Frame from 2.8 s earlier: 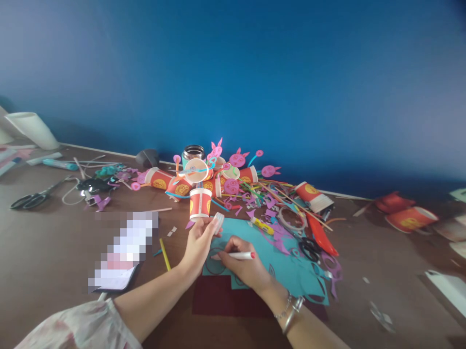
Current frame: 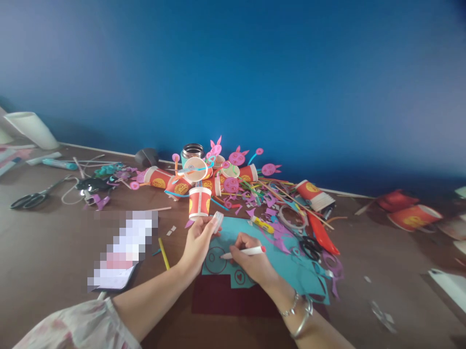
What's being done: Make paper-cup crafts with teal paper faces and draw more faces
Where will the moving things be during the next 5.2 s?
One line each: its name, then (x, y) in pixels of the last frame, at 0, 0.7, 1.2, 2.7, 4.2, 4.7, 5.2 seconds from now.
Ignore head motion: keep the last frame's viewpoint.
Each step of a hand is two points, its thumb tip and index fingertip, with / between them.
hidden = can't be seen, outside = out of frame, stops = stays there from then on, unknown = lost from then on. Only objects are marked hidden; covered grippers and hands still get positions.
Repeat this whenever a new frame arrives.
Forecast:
right hand: (228, 247)/(237, 253) (228, 246)/(235, 253) (234, 246)/(240, 253) (222, 253)/(230, 257) stops

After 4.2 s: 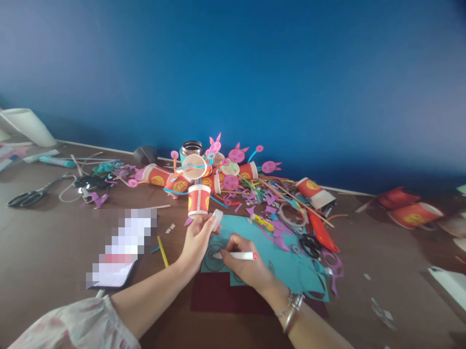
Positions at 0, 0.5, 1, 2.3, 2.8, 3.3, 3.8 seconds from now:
white marker with red end: (237, 255) (237, 255) (237, 255) (243, 251) stops
right hand: (221, 252)/(230, 257) (221, 251)/(229, 256) (220, 251)/(229, 256) (229, 245)/(237, 252) stops

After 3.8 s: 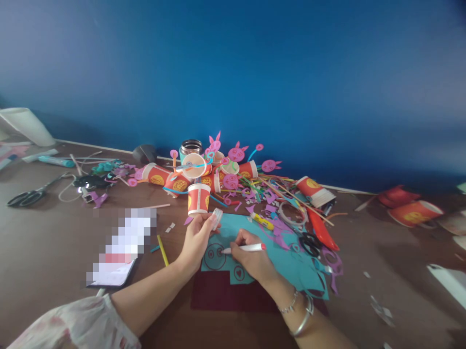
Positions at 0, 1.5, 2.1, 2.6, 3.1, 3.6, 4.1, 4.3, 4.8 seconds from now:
white marker with red end: (245, 248) (237, 251) (235, 252) (237, 251) (236, 252) (243, 246) (245, 249) (244, 250) (243, 253)
right hand: (230, 245)/(238, 251) (220, 247)/(229, 253) (218, 248)/(227, 254) (221, 248)/(229, 254) (221, 248)/(229, 253) (227, 238)/(235, 248) (229, 244)/(238, 251) (228, 245)/(237, 251) (225, 248)/(236, 254)

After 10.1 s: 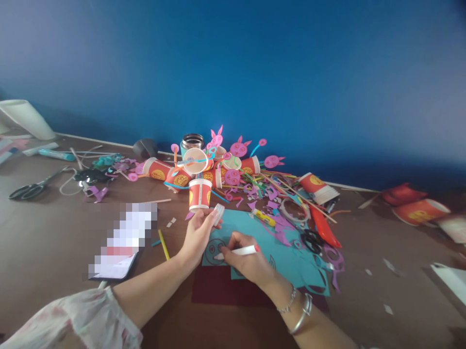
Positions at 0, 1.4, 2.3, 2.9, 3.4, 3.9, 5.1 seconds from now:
white marker with red end: (240, 252) (241, 252) (242, 250) (242, 249) (242, 250) (242, 251) (245, 240)
right hand: (222, 248)/(232, 255) (224, 248)/(235, 254) (227, 246)/(236, 252) (225, 245)/(235, 252) (227, 245)/(236, 252) (226, 247)/(236, 253) (231, 234)/(239, 242)

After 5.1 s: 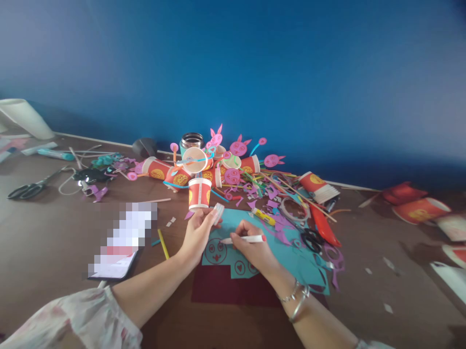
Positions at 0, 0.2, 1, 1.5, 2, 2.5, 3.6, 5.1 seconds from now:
white marker with red end: (245, 239) (245, 240) (245, 240) (247, 239) (248, 240) (242, 241) (238, 243) (234, 246)
right hand: (231, 233)/(239, 241) (230, 235)/(238, 242) (232, 234)/(240, 242) (234, 234)/(242, 241) (234, 235)/(242, 241) (228, 236)/(236, 241) (223, 239)/(232, 244) (217, 244)/(227, 247)

